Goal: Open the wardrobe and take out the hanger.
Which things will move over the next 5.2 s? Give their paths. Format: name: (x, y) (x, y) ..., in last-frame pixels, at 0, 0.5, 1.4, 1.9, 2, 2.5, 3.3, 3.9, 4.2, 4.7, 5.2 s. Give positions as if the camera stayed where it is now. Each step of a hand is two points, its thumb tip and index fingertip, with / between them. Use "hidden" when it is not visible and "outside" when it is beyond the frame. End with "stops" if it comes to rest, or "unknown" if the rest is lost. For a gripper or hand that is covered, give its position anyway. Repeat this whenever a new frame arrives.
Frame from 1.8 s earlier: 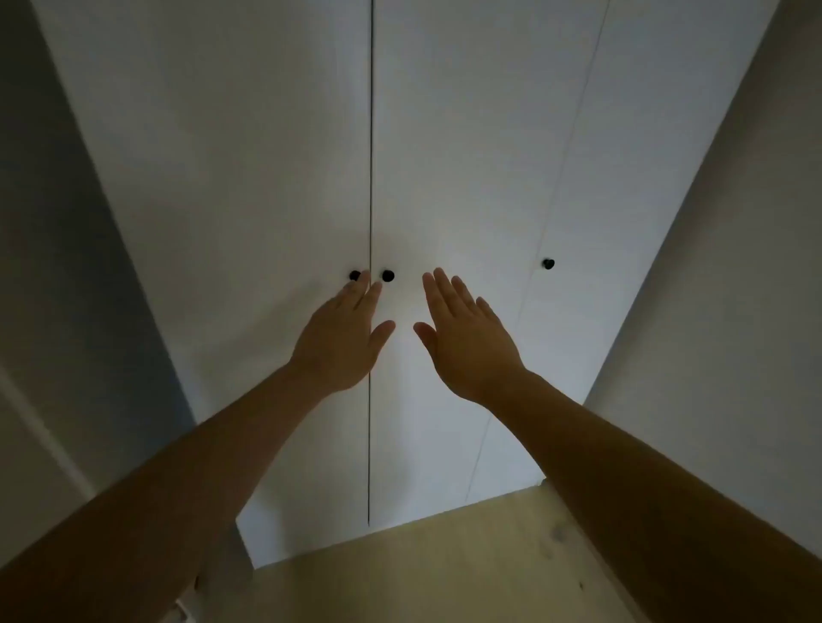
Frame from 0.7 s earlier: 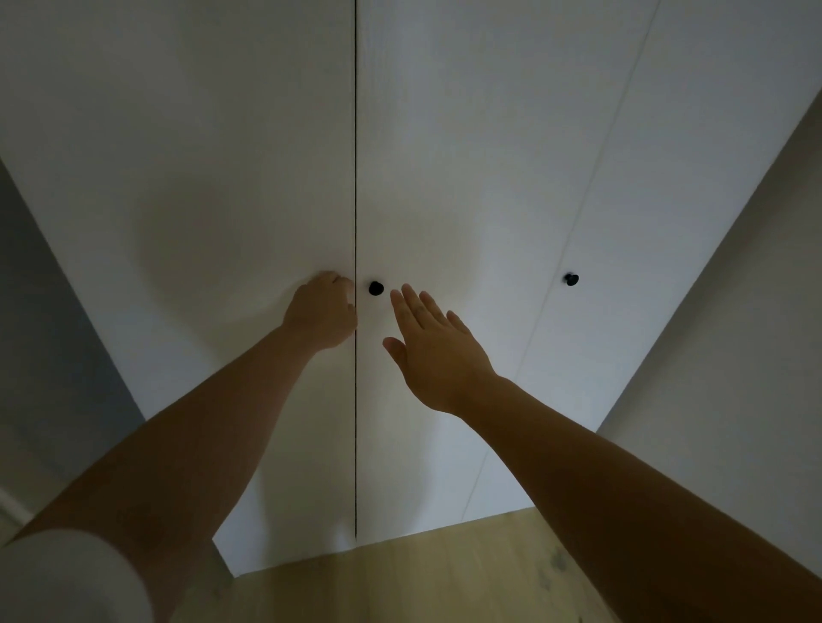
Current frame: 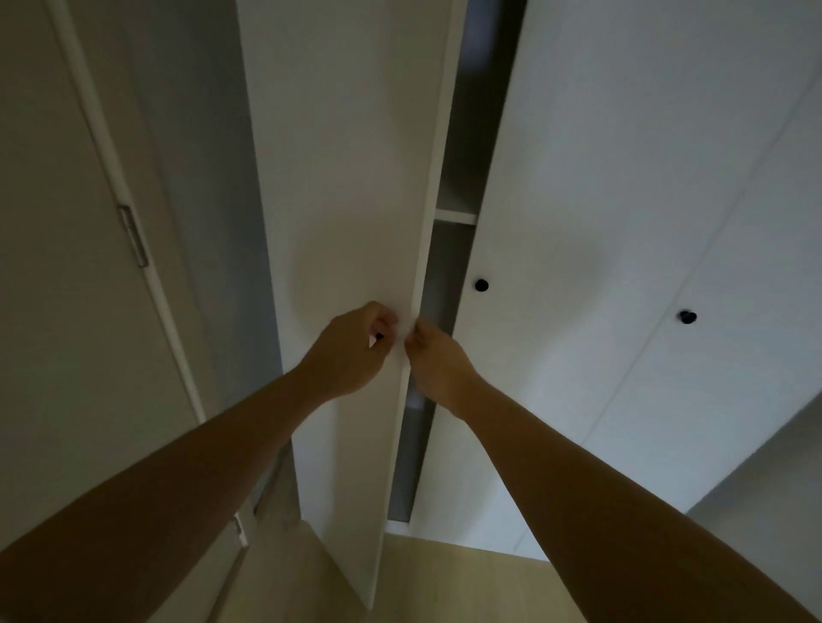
white wardrobe door with black knob: (344, 283) (278, 291) (118, 276) (199, 217) (199, 217) (199, 217) (199, 217) (199, 217) (199, 217) (199, 217) hidden
white wardrobe door with black knob: (584, 263) (584, 263) (584, 263) (584, 263) (584, 263) (565, 271) (645, 329) (745, 353) (756, 360) (739, 399) (739, 399)
left hand: (393, 336)/(398, 323) (265, 346)/(284, 330) (82, 374)/(88, 358) (405, 293)/(416, 294) (443, 281)/(449, 277) (478, 275)/(480, 280) (596, 379)/(615, 393) outside (811, 454)/(820, 473) (555, 347)/(562, 361) (506, 286)/(505, 294)
right hand: (409, 334)/(402, 342) (306, 369)/(280, 376) (193, 377)/(178, 348) (447, 320)/(445, 298) (479, 320)/(483, 300) (529, 342)/(536, 325) (634, 419)/(631, 388) outside outside (643, 411)/(639, 400) (527, 331)/(525, 336)

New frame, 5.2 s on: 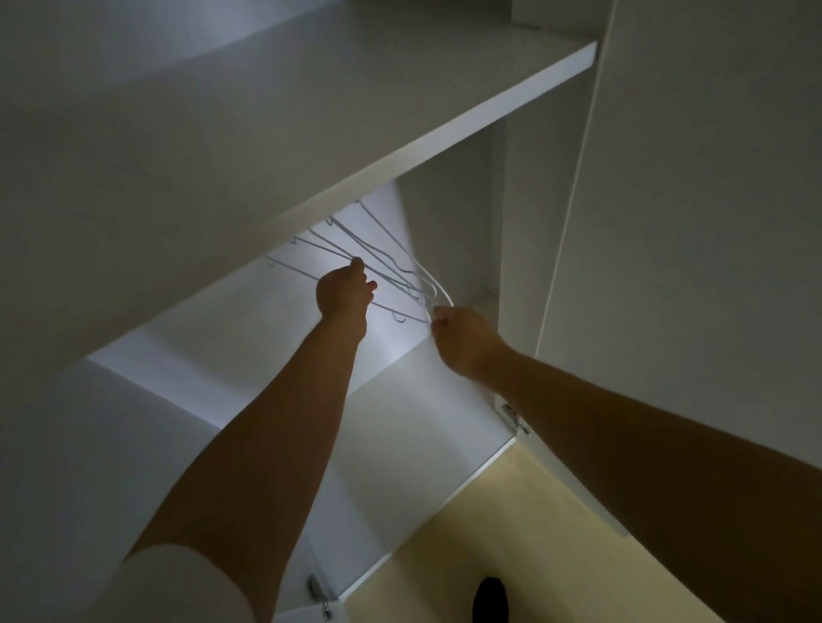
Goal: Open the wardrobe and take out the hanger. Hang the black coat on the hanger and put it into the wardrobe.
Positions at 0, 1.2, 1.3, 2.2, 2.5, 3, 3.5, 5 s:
white wire hanger: (360, 280) (411, 388) (464, 429) hidden hidden hidden hidden hidden
left hand: (358, 264)/(365, 274) (440, 370)/(457, 371) (490, 404)/(505, 409) unknown
right hand: (442, 322)/(439, 321) (546, 380)/(540, 349) (612, 430)/(602, 390) unknown

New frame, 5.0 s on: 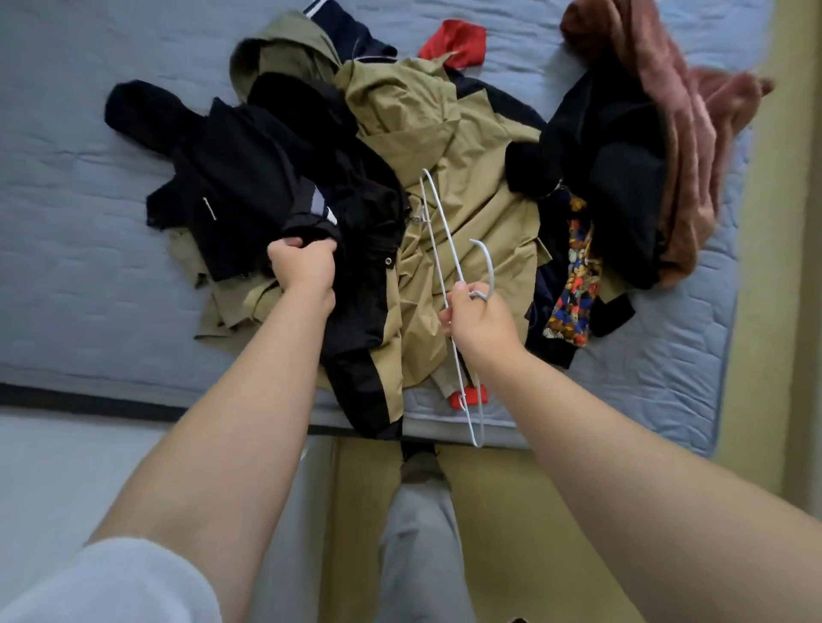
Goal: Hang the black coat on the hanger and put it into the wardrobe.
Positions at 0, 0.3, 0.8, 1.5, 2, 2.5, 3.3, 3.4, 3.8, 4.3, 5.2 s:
white wire hanger: (456, 308) (484, 328) (694, 578) outside outside outside hidden hidden hidden hidden hidden
black coat with white-striped sleeves: (238, 180) (246, 199) (436, 408) outside outside outside outside outside outside outside outside
left hand: (331, 240)/(306, 238) (334, 274)/(331, 243) outside outside outside unknown
right hand: (460, 279)/(444, 299) (496, 282)/(474, 302) (697, 507)/(602, 501) outside outside outside unknown

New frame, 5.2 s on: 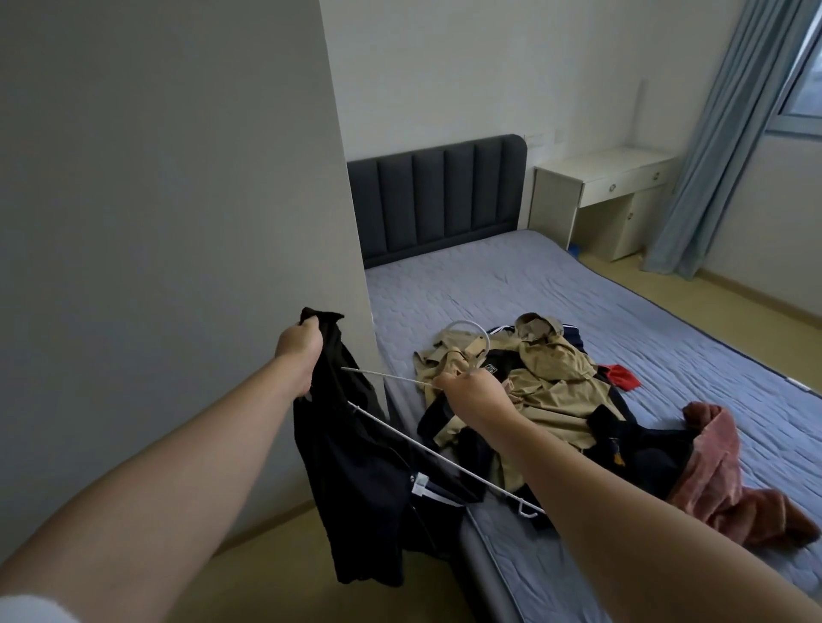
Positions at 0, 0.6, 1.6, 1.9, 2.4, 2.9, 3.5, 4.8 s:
white wire hanger: (430, 411) (413, 401) (406, 393) (383, 379) (315, 363) (320, 396) (315, 428) (302, 383)
black coat with white-striped sleeves: (362, 462) (357, 438) (356, 437) (334, 437) (301, 420) (287, 440) (298, 460) (280, 456)
left hand: (315, 319)/(329, 334) (393, 291)/(392, 315) (419, 333)/(367, 344) (373, 302)/(340, 319) (281, 282)/(265, 299) (330, 343)/(311, 316) (338, 377)/(321, 305) (287, 316)/(259, 331)
right hand: (441, 377)/(444, 402) (406, 343)/(393, 321) (410, 334)/(403, 336) (409, 434)/(419, 419) (392, 406)/(392, 406) (303, 248)/(311, 276) (348, 308)/(340, 281) (316, 352)/(318, 355)

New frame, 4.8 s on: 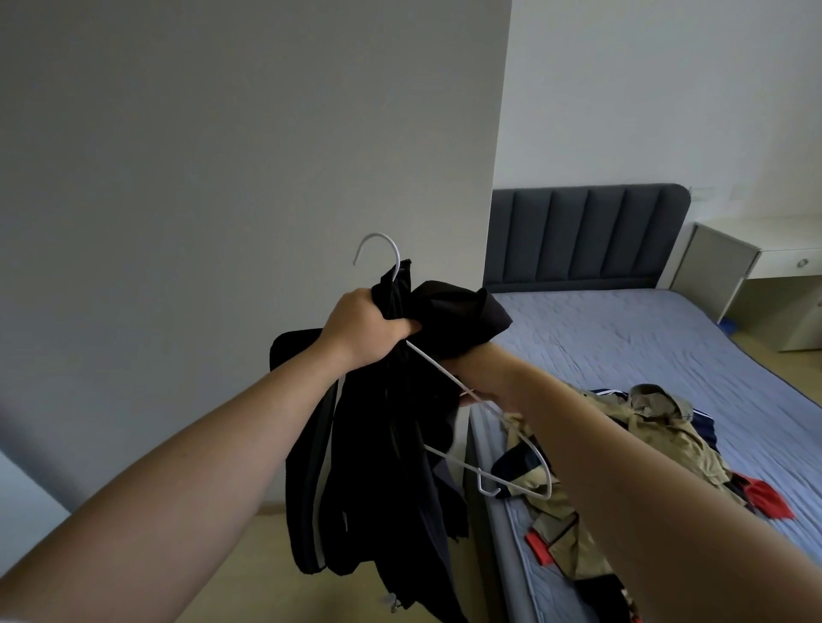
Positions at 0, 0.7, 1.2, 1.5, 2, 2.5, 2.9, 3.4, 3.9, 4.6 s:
white wire hanger: (414, 385) (388, 355) (395, 340) (374, 315) (357, 338) (225, 378) outside outside outside outside
black coat with white-striped sleeves: (379, 443) (389, 445) (398, 436) (388, 437) (385, 445) (274, 465) outside outside outside outside
left hand: (417, 322)/(390, 329) (397, 320)/(340, 323) (402, 312)/(370, 305) (402, 312)/(377, 305) (287, 363)/(292, 350) (174, 402)/(102, 381) outside unknown
right hand: (431, 361)/(431, 364) (480, 286)/(486, 314) (441, 310)/(443, 314) (410, 323)/(418, 337) (405, 319)/(399, 308) (262, 345)/(260, 338) outside outside outside outside

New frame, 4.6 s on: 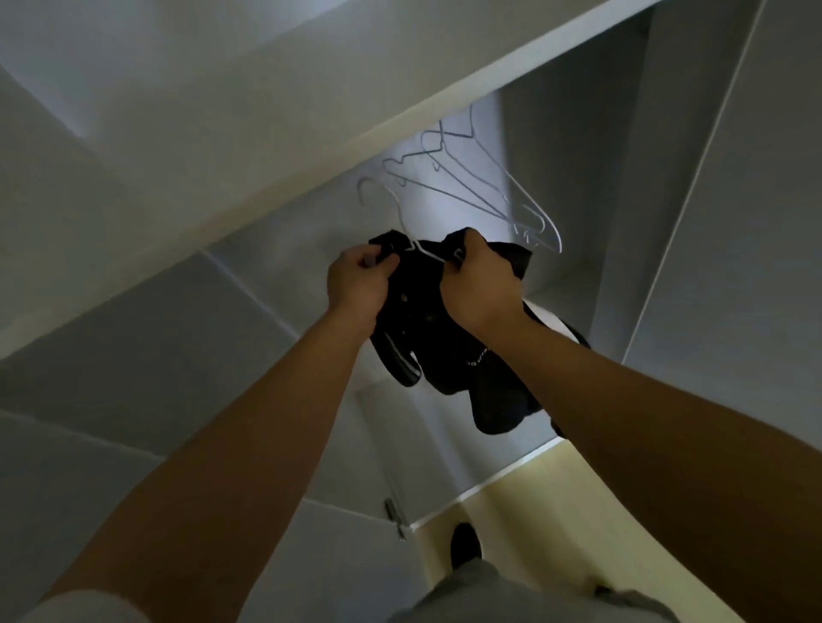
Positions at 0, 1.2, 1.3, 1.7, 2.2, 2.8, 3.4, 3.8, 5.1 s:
white wire hanger: (417, 263) (407, 183) (404, 177) (401, 186) (426, 246) (426, 246) (426, 246) (426, 246) hidden
black coat with white-striped sleeves: (456, 340) (433, 289) (433, 286) (434, 301) (424, 309) (430, 281) (432, 278) (426, 286) (437, 282)
left hand: (396, 258)/(391, 251) (380, 175)/(373, 178) (378, 169)/(372, 171) (388, 200)/(379, 187) (397, 269)/(392, 263) (437, 323)/(438, 317) (446, 320)/(444, 302) (452, 338)/(461, 327) (468, 376)/(459, 367)
right hand: (454, 266)/(448, 250) (423, 194)/(420, 169) (418, 188)/(418, 164) (417, 198)/(414, 178) (412, 272)/(425, 247) (455, 351)/(452, 337) (466, 332)/(469, 325) (477, 329)/(475, 327) (484, 334)/(486, 340)

